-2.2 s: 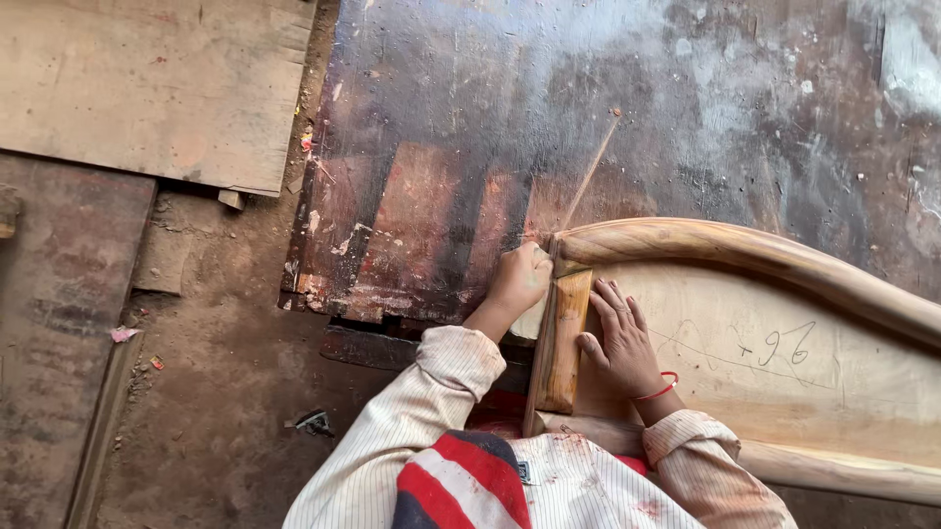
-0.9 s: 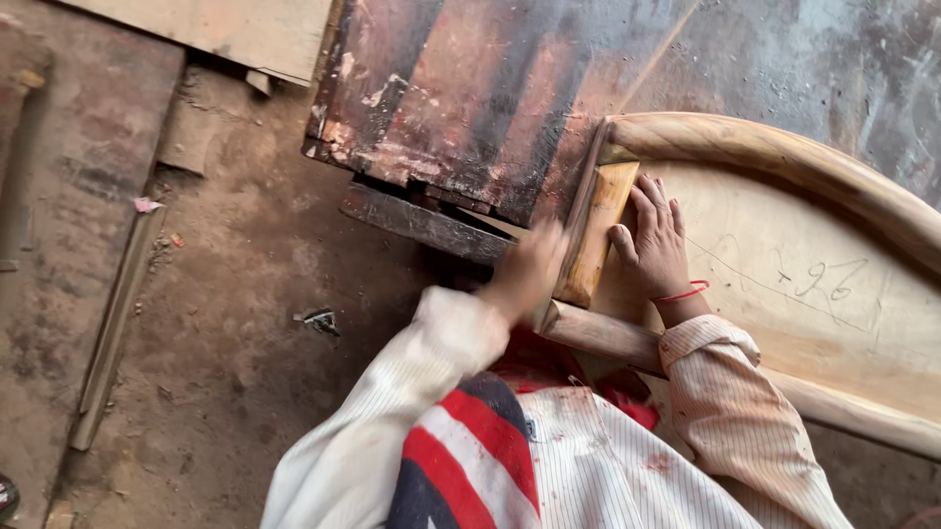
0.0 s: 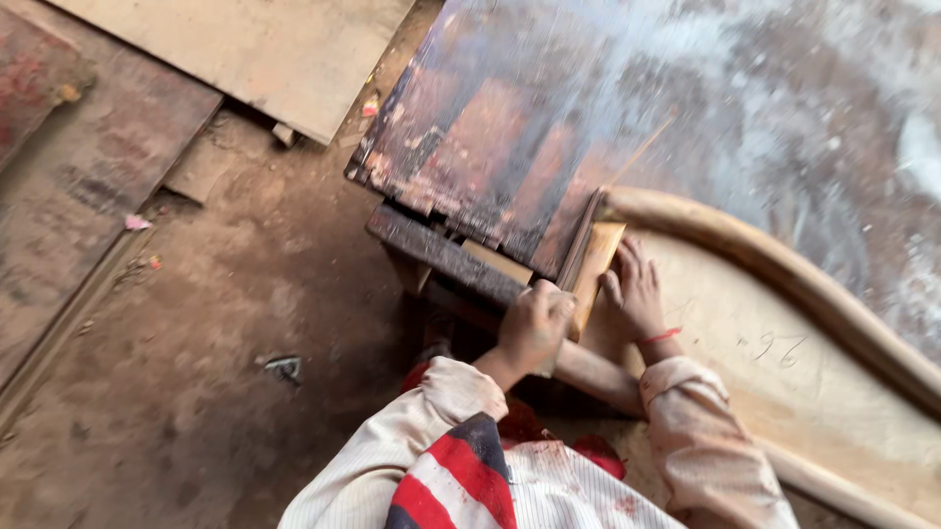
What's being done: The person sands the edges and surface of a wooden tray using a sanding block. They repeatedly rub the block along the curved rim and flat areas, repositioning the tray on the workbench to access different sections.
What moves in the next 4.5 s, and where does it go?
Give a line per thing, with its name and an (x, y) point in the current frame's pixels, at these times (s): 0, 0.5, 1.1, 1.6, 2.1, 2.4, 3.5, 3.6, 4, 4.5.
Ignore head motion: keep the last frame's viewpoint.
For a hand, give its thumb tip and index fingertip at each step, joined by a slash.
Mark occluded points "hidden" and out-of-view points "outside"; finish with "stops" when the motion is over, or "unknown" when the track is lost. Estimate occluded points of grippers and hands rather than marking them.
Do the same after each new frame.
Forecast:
wooden tray with curved rim: (765, 360) (742, 342) (722, 316) (722, 314) (739, 309) (758, 302) (784, 317) (785, 301) (779, 311) (782, 321)
left hand: (568, 310)/(557, 293) (602, 247)/(583, 203) (593, 259)/(582, 222) (577, 227)/(589, 191) (586, 216)/(599, 178) (552, 247)/(586, 218) (610, 199)/(614, 181) (615, 199)/(620, 186) (618, 205)/(629, 188) (615, 206)/(626, 196)
right hand: (604, 278)/(618, 247) (616, 275)/(620, 246) (609, 269)/(617, 240) (608, 260)/(618, 233) (607, 258)/(616, 230) (607, 251)/(616, 222) (609, 237)/(631, 214) (611, 237)/(632, 215) (610, 238)/(635, 218) (611, 241)/(636, 225)

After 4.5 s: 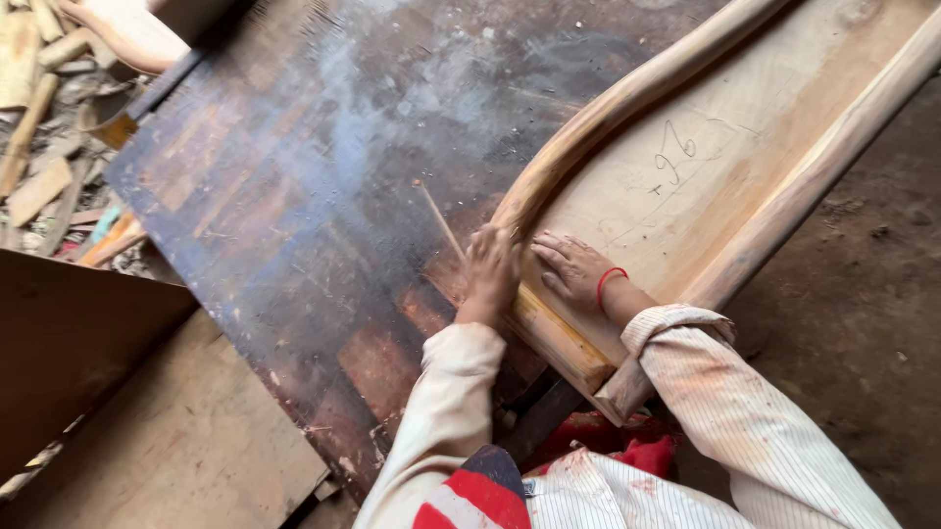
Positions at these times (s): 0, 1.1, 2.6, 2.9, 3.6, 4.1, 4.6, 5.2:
wooden tray with curved rim: (684, 179) (673, 179) (643, 192) (643, 202) (634, 163) (645, 158) (643, 168) (636, 172)
thin flat scraper: hidden hidden (469, 319) (537, 287) (495, 293) (471, 275) (460, 278) (496, 301)
left hand: (513, 265)/(508, 253) (495, 260)/(469, 229) (460, 326)/(461, 329) (465, 318)/(456, 306) (484, 304)/(460, 288) (482, 305)/(461, 287) (475, 308)/(458, 289) (473, 308)/(456, 288)
right hand: (545, 277)/(537, 246) (535, 274)/(529, 243) (503, 343)/(491, 310) (542, 312)/(525, 284) (496, 291)/(485, 277) (492, 299)/(477, 277) (496, 308)/(475, 287) (494, 297)/(482, 289)

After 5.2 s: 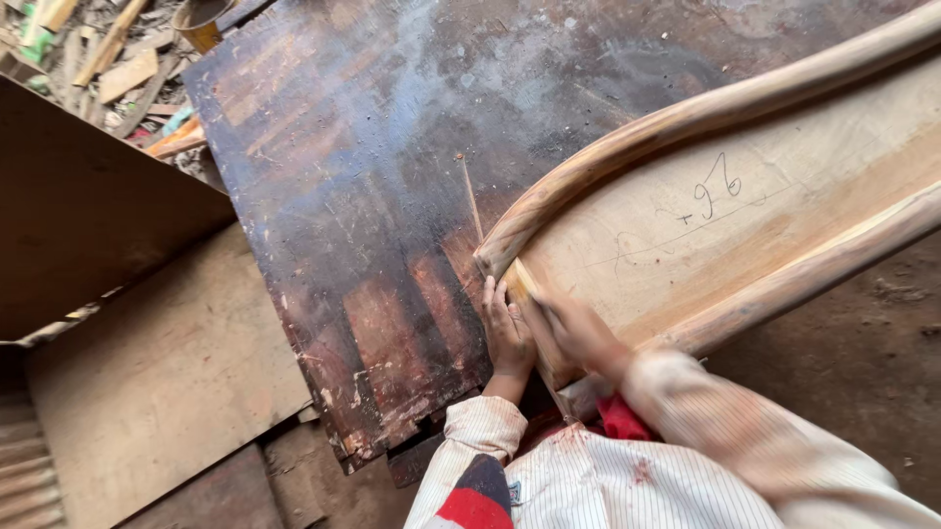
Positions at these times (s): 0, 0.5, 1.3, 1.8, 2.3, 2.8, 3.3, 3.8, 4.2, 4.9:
wooden tray with curved rim: (718, 209) (721, 199) (749, 229) (748, 219) (744, 235) (737, 237) (741, 229) (735, 226) (719, 203) (737, 201)
grey-green sanding block: hidden hidden hidden (541, 296) (553, 326) (561, 325) (523, 268) (537, 310) hidden hidden
thin flat scraper: (535, 300) (572, 338) hidden hidden hidden hidden (790, 329) (780, 317) hidden hidden
left hand: (512, 300)/(500, 276) (512, 301)/(500, 277) (578, 286)/(587, 273) (559, 338)/(580, 320) (572, 373)/(571, 367) (573, 370)/(582, 364) (547, 336)/(564, 328) (554, 353)/(564, 350) (535, 303)/(528, 301) (567, 347)/(567, 333)
right hand: (535, 295)/(525, 284) (557, 323)/(550, 316) (592, 332)/(603, 288) (655, 314)/(696, 271) (677, 314)/(731, 282) (723, 313)/(803, 307) (716, 304)/(794, 299) (707, 298)/(779, 289) (690, 288)/(758, 272) (684, 286)/(749, 274)

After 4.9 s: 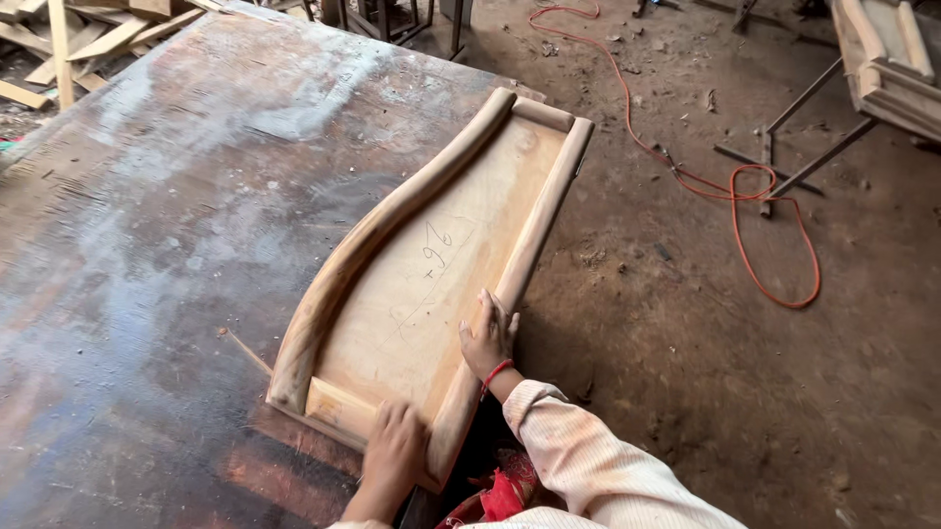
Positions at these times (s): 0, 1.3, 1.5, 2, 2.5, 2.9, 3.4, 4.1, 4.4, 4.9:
wooden tray with curved rim: (448, 264) (438, 277) (436, 268) (430, 271) (434, 262) (425, 261) (424, 260) (425, 276) (421, 271) (428, 258)
grey-green sanding block: hidden hidden hidden hidden hidden hidden hidden (408, 512) (303, 419) (314, 389)
left hand: (423, 435)/(415, 424) (416, 425)/(397, 414) (418, 426)/(400, 423) (419, 422)/(399, 411) (419, 424)/(397, 413) (403, 424)/(392, 422) (388, 464)/(377, 464) (405, 509)/(414, 480) (315, 427)/(303, 405) (326, 397)/(317, 386)
right hand: (461, 331)/(485, 297) (456, 331)/(479, 295) (457, 332)/(478, 296) (452, 329)/(475, 294) (454, 322)/(474, 288) (453, 321)/(471, 286) (453, 325)/(470, 288) (449, 329)/(463, 292) (450, 335)/(462, 295) (447, 344)/(447, 304)

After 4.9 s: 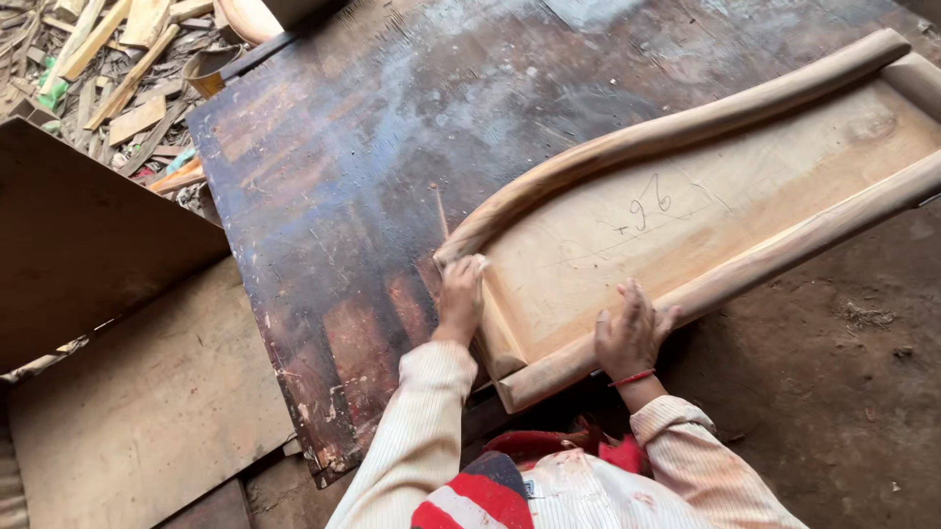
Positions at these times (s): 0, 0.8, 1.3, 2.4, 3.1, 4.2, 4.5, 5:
wooden tray with curved rim: (651, 223) (655, 201) (640, 210) (609, 225) (621, 221) (609, 219) (598, 239) (593, 217)
grey-green sanding block: (475, 264) (424, 276) (440, 310) hidden (487, 320) (468, 301) (482, 354) (474, 340)
left hand: (478, 277)/(479, 264) (428, 301)/(432, 284) (453, 296)/(456, 269) (501, 349)/(477, 311) (488, 338)/(470, 304) (487, 345)/(476, 319) (481, 346)/(465, 318) (479, 342)/(467, 316)
right hand: (604, 315)/(633, 281) (601, 307)/(623, 272) (604, 298)/(620, 262) (502, 304)/(497, 284) (495, 321)/(481, 298) (486, 311)/(471, 294) (487, 340)/(463, 319) (493, 338)/(470, 319)

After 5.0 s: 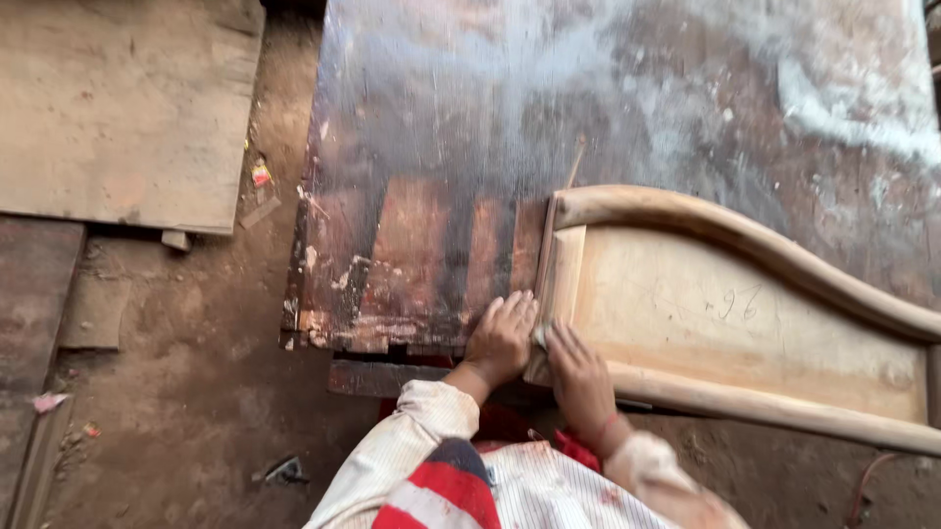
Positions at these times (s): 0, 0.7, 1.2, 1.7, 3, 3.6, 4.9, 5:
wooden tray with curved rim: (728, 312) (743, 334) (783, 366) (744, 372) (727, 346) (721, 330) (693, 352) (696, 346)
left hand: (529, 336)/(534, 307) (528, 338)/(534, 304) (589, 374)/(567, 315) (617, 319)/(622, 269) (566, 287)/(577, 256) (540, 282)/(557, 259) (539, 240)/(544, 239) (536, 236)/(543, 239)
right hand: (559, 346)/(551, 317) (565, 311)/(559, 290) (587, 360)/(559, 345) (597, 386)/(620, 366) (592, 369)/(599, 350) (590, 353)/(599, 334) (622, 341)/(639, 328) (623, 315)/(654, 300)

